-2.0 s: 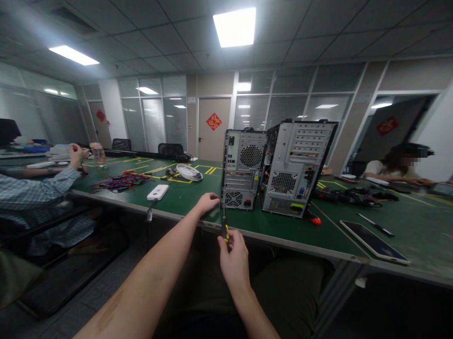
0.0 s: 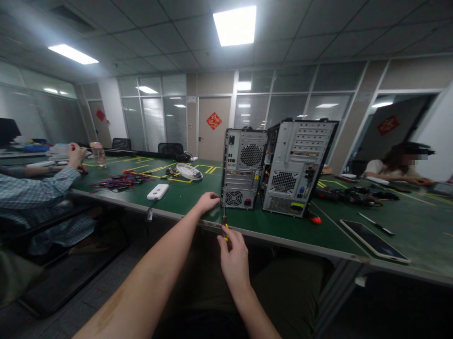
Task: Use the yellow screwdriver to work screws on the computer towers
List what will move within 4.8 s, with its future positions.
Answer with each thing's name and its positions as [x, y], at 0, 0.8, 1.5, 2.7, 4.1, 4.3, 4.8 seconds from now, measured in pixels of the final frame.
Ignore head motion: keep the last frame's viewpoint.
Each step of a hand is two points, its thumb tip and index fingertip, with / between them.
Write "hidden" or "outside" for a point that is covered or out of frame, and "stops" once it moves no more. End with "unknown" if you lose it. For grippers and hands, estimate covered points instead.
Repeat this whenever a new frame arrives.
right hand: [222, 236]/[220, 227] [223, 234]/[224, 226] [224, 233]/[226, 228] [231, 225]/[231, 225] stops

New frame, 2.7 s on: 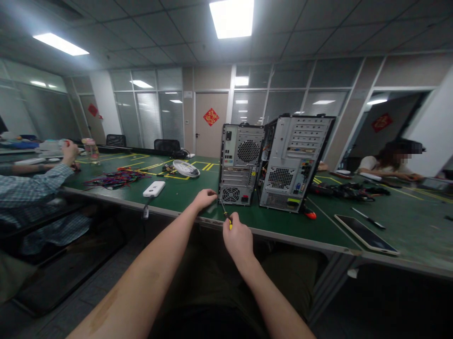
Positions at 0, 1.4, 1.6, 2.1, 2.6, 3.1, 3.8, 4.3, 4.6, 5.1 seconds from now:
yellow and black screwdriver: [229, 220] [226, 217] [227, 216] [227, 217] [226, 218] [226, 217] [224, 214] [226, 215] [224, 215] [267, 223]
right hand: [228, 221]/[229, 221] [227, 220]/[226, 221] [227, 219]/[226, 220] [227, 222]/[227, 221] [225, 222]/[226, 221] [225, 221]/[225, 221] [223, 217]/[224, 214] [226, 215]/[225, 216] [223, 217]/[223, 216] [265, 223]/[267, 224]

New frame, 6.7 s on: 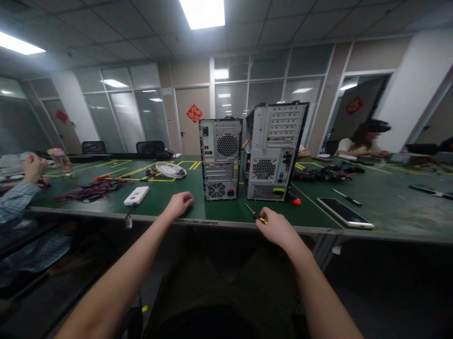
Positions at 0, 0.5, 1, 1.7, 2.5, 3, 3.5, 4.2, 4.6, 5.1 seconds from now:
yellow and black screwdriver: [258, 217] [256, 218] [253, 218] [248, 214] [247, 212] [245, 213] [244, 212] [245, 214] stops
left hand: [192, 200]/[194, 201] [236, 201]/[239, 200] [232, 204]/[238, 199] [232, 204]/[238, 198] [233, 203]/[239, 198] stops
right hand: [258, 220]/[260, 220] [255, 222]/[257, 221] [252, 220]/[253, 219] [251, 217]/[252, 222] [251, 214]/[250, 216] [243, 215]/[242, 217] [244, 218]/[242, 217] [246, 221]/[241, 214] [242, 224]/[239, 219] [241, 226]/[238, 218]

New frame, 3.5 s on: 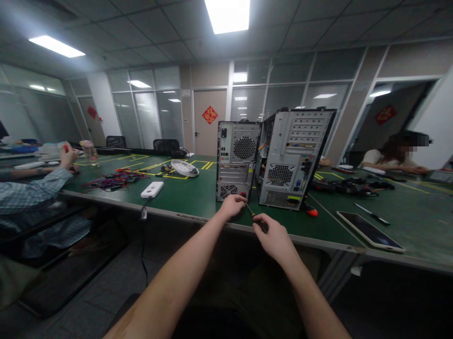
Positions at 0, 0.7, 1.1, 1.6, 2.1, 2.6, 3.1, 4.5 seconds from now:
right hand: [255, 223]/[253, 222] [256, 227]/[252, 219] [253, 229]/[249, 223] [251, 231]/[248, 223] [251, 232]/[247, 222] [250, 232]/[247, 222] stops

